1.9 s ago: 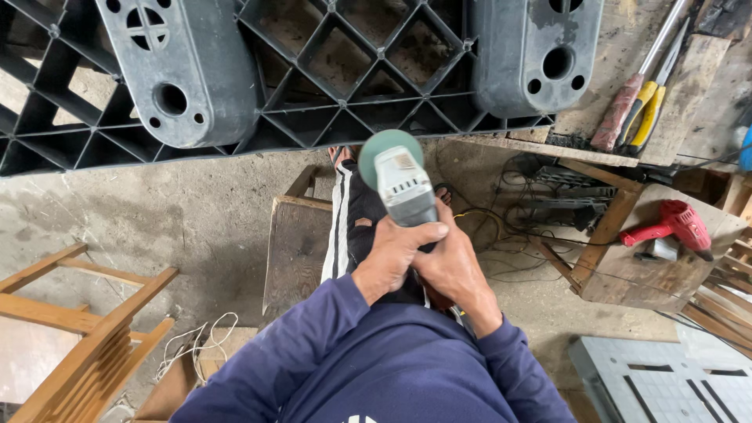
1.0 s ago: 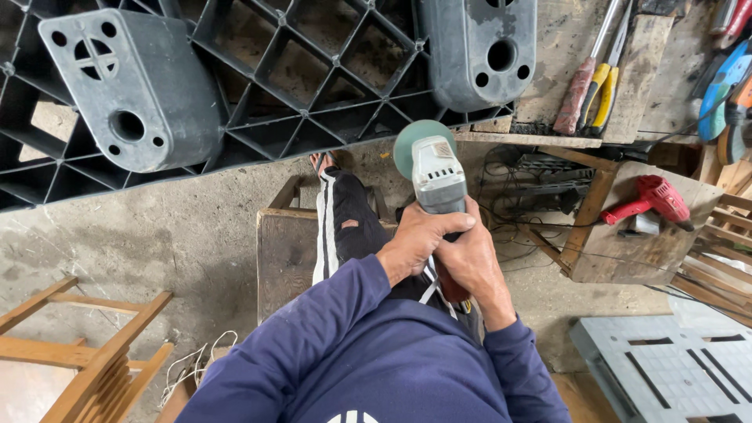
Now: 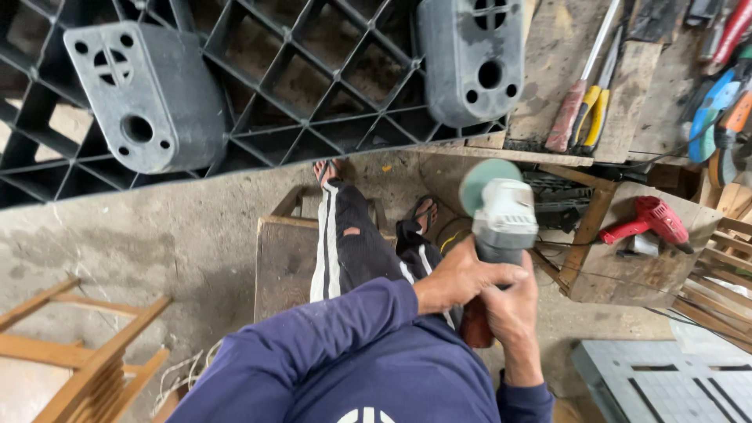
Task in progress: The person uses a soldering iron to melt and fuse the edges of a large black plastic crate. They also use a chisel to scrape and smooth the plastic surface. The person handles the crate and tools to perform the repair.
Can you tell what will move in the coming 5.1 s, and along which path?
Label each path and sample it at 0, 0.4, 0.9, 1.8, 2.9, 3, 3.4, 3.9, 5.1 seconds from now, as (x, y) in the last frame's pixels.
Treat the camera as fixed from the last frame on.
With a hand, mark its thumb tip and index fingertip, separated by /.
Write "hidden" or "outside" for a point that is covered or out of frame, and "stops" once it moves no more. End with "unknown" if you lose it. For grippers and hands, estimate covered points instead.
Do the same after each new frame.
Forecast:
orange and grey angle grinder: (502, 235) (629, 245) (630, 281) (578, 291) (536, 293) (532, 283) (516, 227) (502, 200) (502, 191)
left hand: (519, 273)/(515, 246) (532, 325)/(565, 272) (525, 327)/(561, 292) (420, 110)/(425, 128) (514, 268)/(501, 275) (511, 257)/(498, 261) (505, 216)/(494, 213) (492, 193)/(485, 190) (501, 186)/(488, 182)
right hand: (477, 273)/(496, 242) (634, 264)/(606, 240) (647, 296)/(620, 268) (591, 306)/(564, 282) (542, 292)/(532, 289) (534, 280)/(525, 278) (511, 220)/(505, 224) (493, 193)/(490, 198) (486, 179)/(481, 190)

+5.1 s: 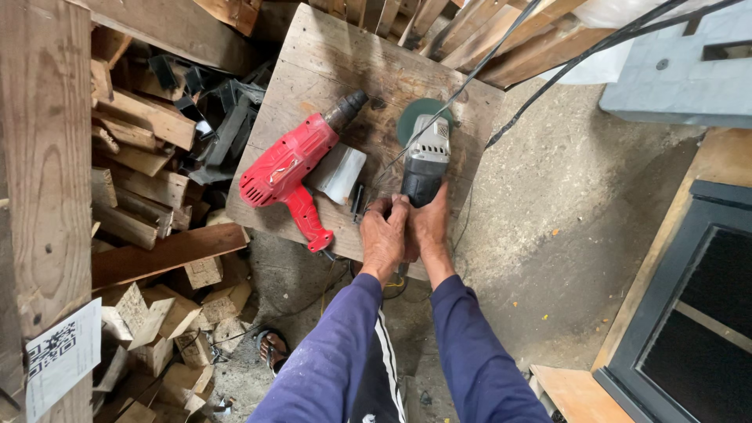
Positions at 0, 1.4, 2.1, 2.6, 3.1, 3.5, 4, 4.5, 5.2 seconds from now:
orange and grey angle grinder: (422, 176) (462, 253) stops
left hand: (403, 196)/(397, 202) outside outside outside outside outside outside outside outside
right hand: (394, 194)/(426, 179) (529, 288)/(544, 248) outside outside outside outside outside outside outside

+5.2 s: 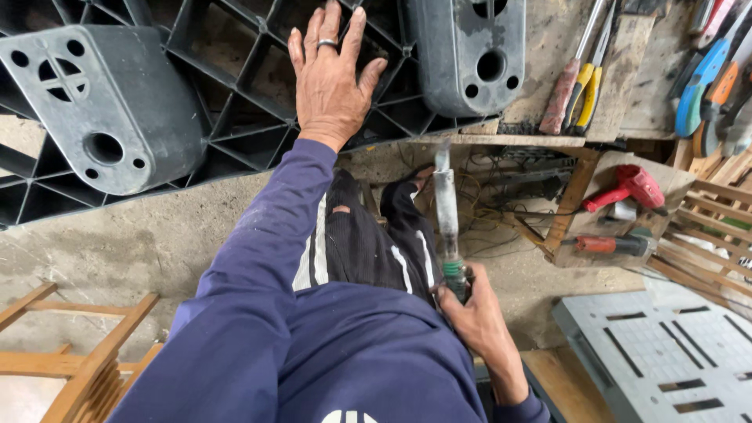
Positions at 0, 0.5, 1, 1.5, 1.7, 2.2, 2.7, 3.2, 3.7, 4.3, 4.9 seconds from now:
green-handled soldering iron: (450, 241) (455, 223) (440, 226) (440, 224) (445, 218) (412, 227) (409, 226) (409, 228) (451, 218) (466, 215) (470, 209)
left hand: (383, 66)/(358, 14) (354, 154)/(339, 103) (346, 171)/(328, 106) (346, 170)/(327, 104) (348, 170)/(330, 103) (347, 167)/(332, 98) (347, 166)/(334, 99) (352, 164)/(336, 95) (367, 149)/(368, 140) (422, 104)/(391, 105) (364, 92)/(363, 82)
right hand: (439, 290)/(451, 268) (451, 268)/(474, 232) (440, 274)/(463, 234) (437, 272)/(460, 233) (436, 271)/(460, 231) (416, 280)/(435, 237) (414, 277)/(431, 234) (414, 275)/(432, 232) (437, 269)/(464, 236) (456, 265)/(483, 230) (460, 258)/(487, 224)

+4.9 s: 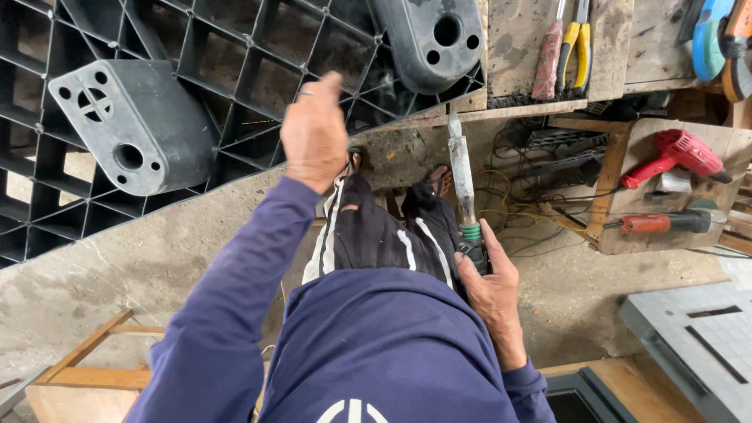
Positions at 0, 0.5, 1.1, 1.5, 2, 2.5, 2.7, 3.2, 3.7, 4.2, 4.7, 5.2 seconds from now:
green-handled soldering iron: (468, 208) (478, 212) (723, 217) outside outside outside outside hidden hidden hidden outside outside
large black plastic crate (pallet): (211, 94) (211, 94) (211, 94) (211, 94) (211, 94) (211, 94) (211, 94) (143, 138) (115, 175) (116, 186) (115, 204) (69, 338)
left hand: (345, 103)/(343, 94) (429, 121)/(408, 73) (598, 166)/(570, 160) (630, 111)/(619, 82) (612, 34)/outside (598, 36)/(584, 1) (611, 25)/outside (400, 129)/(376, 113) (328, 191)/(278, 166) (334, 202)/(287, 172) (373, 167)/(345, 144) (335, 276)/(284, 273)
right hand: (458, 256)/(482, 219) (465, 260)/(491, 225) (611, 270)/(661, 250) (699, 73)/(737, 46) outside (646, 5)/outside (665, 12)/outside (402, 103)/(390, 64) (379, 85)/(370, 52) (389, 83)/(390, 54) (342, 95)/(337, 64) (316, 244)/(303, 216)

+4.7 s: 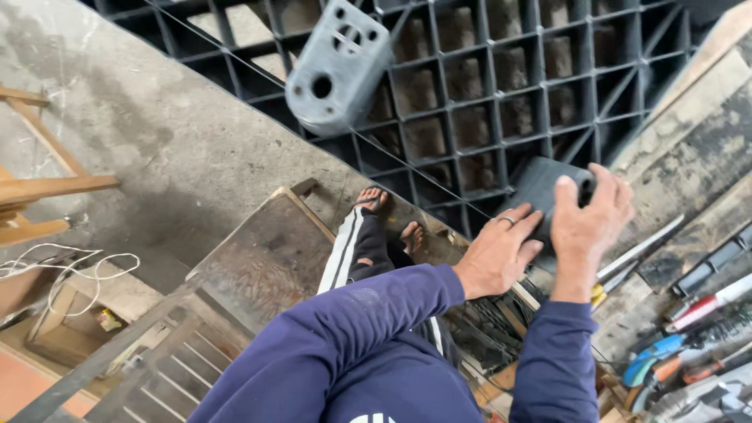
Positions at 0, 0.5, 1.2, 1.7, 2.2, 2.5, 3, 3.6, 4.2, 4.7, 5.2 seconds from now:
large black plastic crate (pallet): (458, 82) (471, 116) (395, 143) (364, 139) (378, 134) (401, 132) (513, 125) (536, 133) (551, 125) (575, 112) (567, 152)
left hand: (540, 246)/(539, 212) (454, 275)/(434, 234) (362, 247)/(346, 225) (513, 207)/(509, 159) (496, 193)/(506, 165) (494, 200)/(482, 176) (570, 188)/(547, 144) (575, 166)/(550, 129) (578, 166)/(560, 131) (611, 268)/(632, 244) (573, 277)/(586, 257)
right hand: (568, 186)/(593, 171) (464, 242)/(481, 219) (591, 229)/(593, 210) (681, 101)/(691, 91) unknown

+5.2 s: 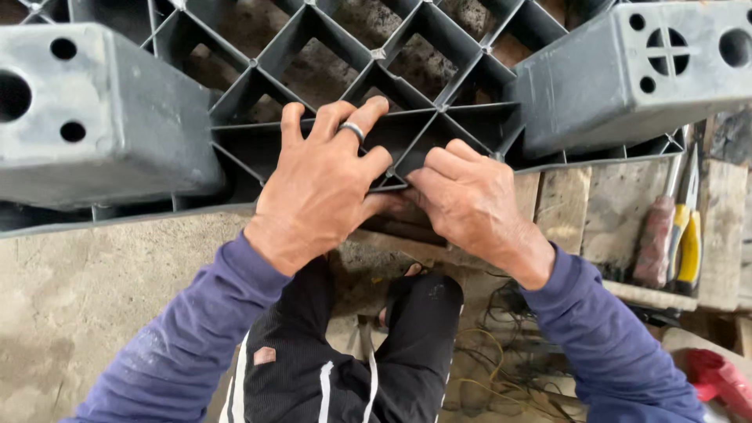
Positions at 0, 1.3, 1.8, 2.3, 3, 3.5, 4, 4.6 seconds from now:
large black plastic crate (pallet): (329, 88) (421, 97) (339, 150) (264, 210) (107, 177) (66, 166) outside outside
left hand: (390, 206)/(375, 166) (407, 218)/(421, 187) (345, 216)/(315, 205) (369, 231)/(360, 200) (365, 152)/(368, 138) (377, 147)/(381, 131) (378, 210)/(372, 194) outside
right hand: (416, 190)/(408, 177) (420, 219)/(423, 192) (415, 212)/(414, 203) (426, 215)/(417, 195) (444, 133)/(440, 127) (436, 137)/(432, 133) (426, 170)/(423, 163) (380, 208)/(379, 198)

